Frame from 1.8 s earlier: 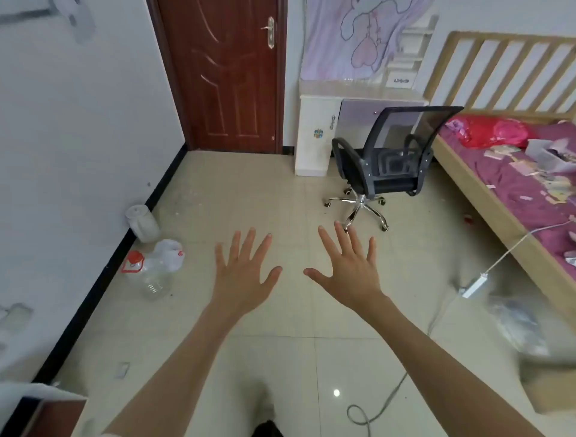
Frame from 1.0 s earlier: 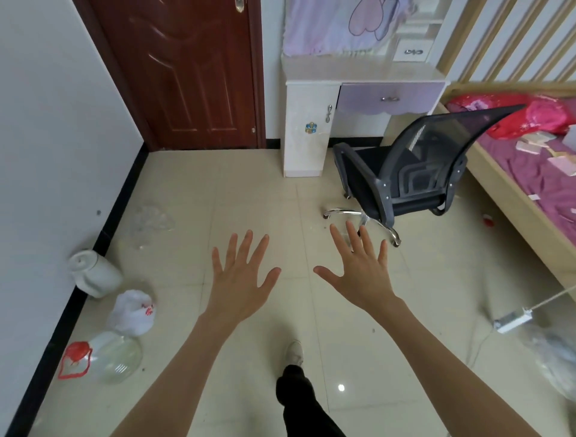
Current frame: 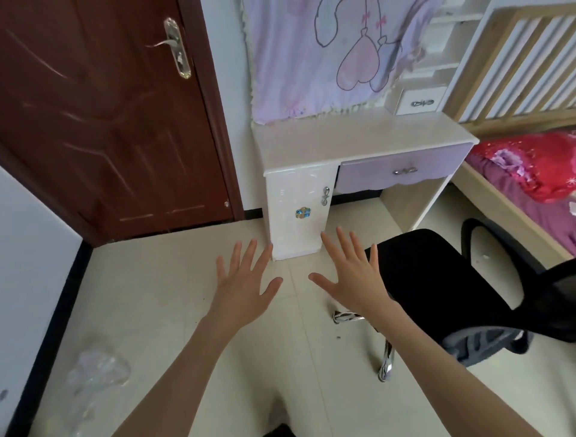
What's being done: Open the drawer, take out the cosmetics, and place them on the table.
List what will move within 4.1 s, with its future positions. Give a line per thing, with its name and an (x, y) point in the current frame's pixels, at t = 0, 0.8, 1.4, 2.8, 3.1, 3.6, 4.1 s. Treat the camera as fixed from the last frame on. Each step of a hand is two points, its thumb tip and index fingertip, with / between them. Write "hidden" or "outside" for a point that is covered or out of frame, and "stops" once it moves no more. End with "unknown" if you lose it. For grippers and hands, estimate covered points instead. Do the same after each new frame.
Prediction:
wide drawer with lilac front: (403, 169) (403, 169) (403, 169) (407, 174) (408, 177) (406, 185) (400, 190)
left hand: (278, 274)/(267, 240) (329, 151)/(327, 134) (363, 151)/(368, 143) (383, 151)/(386, 148) stops
right hand: (309, 271)/(324, 227) (345, 149)/(358, 132) (380, 158)/(394, 153) (426, 166)/(414, 176) (425, 169)/(414, 176) (425, 177)/(420, 189) (402, 173)/(406, 172)

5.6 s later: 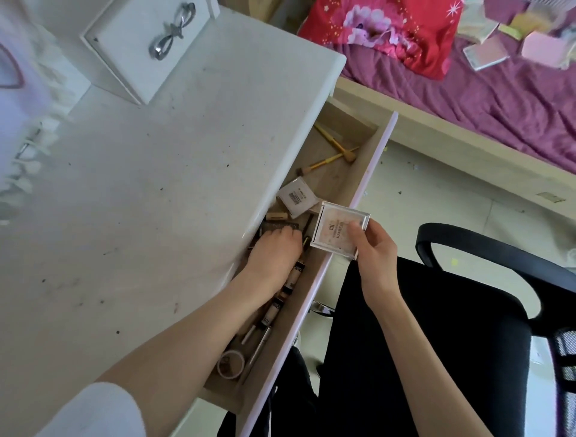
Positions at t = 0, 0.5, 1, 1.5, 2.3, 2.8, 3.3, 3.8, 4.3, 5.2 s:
clear square powder compact: (339, 230) (239, 237) outside outside outside stops
black rectangular makeup palette: (275, 232) (174, 274) outside outside outside stops
left hand: (282, 246)/(296, 236) (155, 243)/(158, 220) outside outside outside (166, 357)/(158, 323) (251, 337)/(267, 305) (244, 317)/(242, 289) (262, 320)/(247, 288) (267, 320)/(247, 289)
right hand: (353, 222)/(345, 216) (245, 220)/(247, 216) outside outside outside (188, 320)/(188, 287) (295, 264)/(290, 252) (287, 262)/(283, 244) (279, 277)/(278, 250) (285, 272)/(276, 264)

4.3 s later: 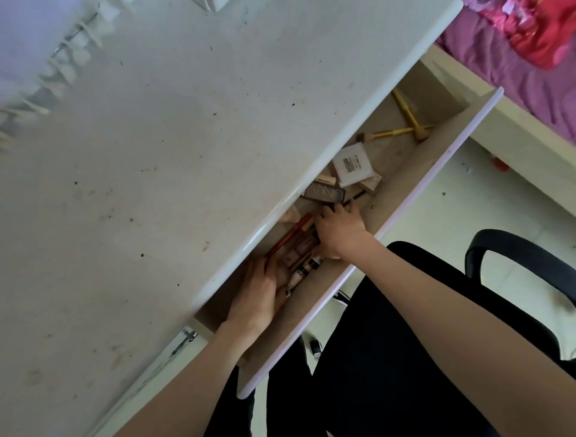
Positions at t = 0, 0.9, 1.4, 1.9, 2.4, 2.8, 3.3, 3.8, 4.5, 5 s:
beige foundation bottle with round black cap: hidden (285, 275) (208, 263) outside outside stops
small pale tube with black ends: hidden (312, 247) (249, 185) (120, 158) (117, 169) (105, 179) stops
thin yellow makeup brush: hidden (300, 236) (239, 163) (118, 139) (108, 153) (117, 150) stops
left hand: (284, 284)/(276, 248) (293, 284)/(278, 248) (203, 232)/(205, 236) outside outside outside (173, 268)/(151, 238) (264, 306)/(285, 283) (274, 287)/(272, 285) (289, 281)/(286, 283)
right hand: (312, 245)/(315, 217) (323, 241)/(313, 230) (242, 204)/(252, 209) (137, 156)/(145, 150) (134, 163)/(135, 143) (129, 182)/(121, 148) (244, 235)/(248, 193) (306, 252)/(296, 237) (301, 258)/(287, 234) (298, 278)/(293, 248)

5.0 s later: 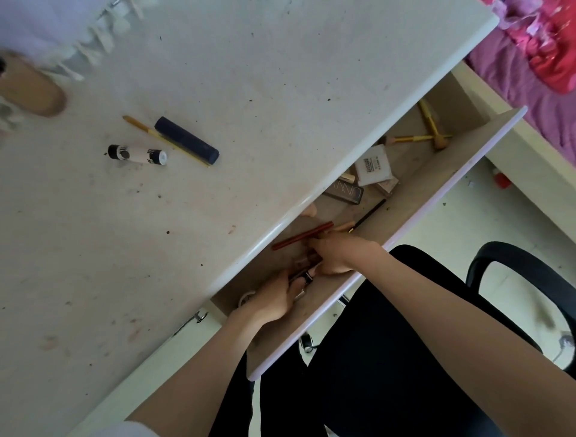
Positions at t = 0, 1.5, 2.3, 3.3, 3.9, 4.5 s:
small pale tube with black ends: (304, 278) (285, 254) (148, 168) (167, 153) stops
brown cosmetic pencil with silver end: (301, 272) (283, 234) (120, 151) (139, 129) stops
pink lip gloss bottle: hidden (317, 168) (200, 119) (215, 115) stops
slim peach cosmetic stick: hidden (320, 203) (194, 134) (211, 139) stops
small round white jar: (248, 300) (248, 300) (248, 300) (248, 300) (253, 305) (261, 313)
slim silver cosmetic pen: (279, 302) (279, 302) (279, 302) (279, 302) (283, 296) (290, 272)
left hand: (302, 273)/(297, 275) (286, 258)/(287, 244) (147, 173)/(116, 161) (222, 291)/(220, 260) (251, 309)/(261, 295) (265, 312)/(268, 292)
right hand: (310, 270)/(306, 241) (306, 189)/(298, 180) (197, 121)/(204, 118) (294, 240)/(290, 228) (295, 282)/(286, 277) (302, 266)/(301, 270)

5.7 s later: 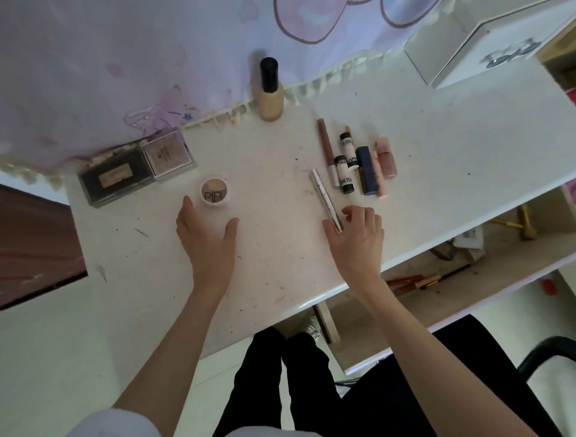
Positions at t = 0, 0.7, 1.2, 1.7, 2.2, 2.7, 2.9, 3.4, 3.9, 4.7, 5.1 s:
wide drawer with lilac front: (450, 293) (450, 293) (450, 293) (450, 293) (450, 293) (450, 293) (450, 293) (450, 293) (450, 293) (461, 282) (465, 290)
red cosmetic pencil: (392, 283) (392, 283) (392, 283) (397, 285) (404, 287) (372, 221) (294, 206) (319, 207) stops
peach and brown cosmetic tube: (412, 286) (412, 286) (412, 286) (419, 290) (415, 286) (388, 195) (298, 178) (303, 168) stops
thin black brush with gold ferrule: (445, 275) (445, 275) (449, 274) (452, 273) (454, 287) (440, 223) (415, 188) (400, 181) (403, 189) stops
left hand: (232, 217)/(186, 197) (369, 298)/(381, 283) (395, 290)/(398, 279) (422, 291)/(407, 295) (404, 296)/(406, 293) (392, 203)/(400, 201) (313, 190)/(303, 182) (327, 199)/(322, 185) (383, 287)/(386, 255) (399, 339)/(416, 308) (414, 358)/(429, 322)
right hand: (327, 220)/(344, 214) (434, 287)/(431, 278) (437, 277)/(436, 276) (423, 285)/(429, 277) (446, 284)/(450, 291) (446, 217)/(437, 197) (418, 186)/(415, 165) (404, 195)/(405, 172) (437, 272)/(440, 246) (467, 296)/(474, 301) (477, 307)/(485, 314)

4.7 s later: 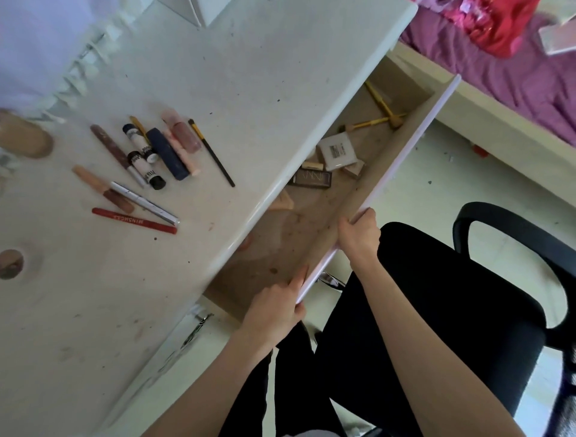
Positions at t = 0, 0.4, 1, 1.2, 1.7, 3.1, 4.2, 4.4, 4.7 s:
wide drawer with lilac front: (337, 207) (346, 212) (345, 215) (346, 215) (348, 225) stops
rounded dusty pink compact: hidden (255, 246) (255, 246) (260, 249) (266, 256) outside outside stops
square NARS foundation bottle with black cap: (309, 178) (309, 178) (309, 178) (309, 178) (317, 205) (57, 220) (44, 95) (46, 88) (32, 89)
left hand: (300, 295)/(305, 256) (321, 305)/(324, 262) (323, 302)/(317, 278) (279, 276)/(285, 254) (269, 272)/(269, 238) outside (54, 279)/outside (42, 280)/(3, 275) (39, 280)/(6, 274)
right hand: (346, 218)/(353, 220) (361, 223)/(369, 226) (358, 231)/(364, 227) (360, 232)/(384, 214) (320, 214)/(319, 191) (38, 222)/(38, 209) (8, 98)/(39, 83) (12, 90)/(44, 76) (7, 100)/(32, 88)

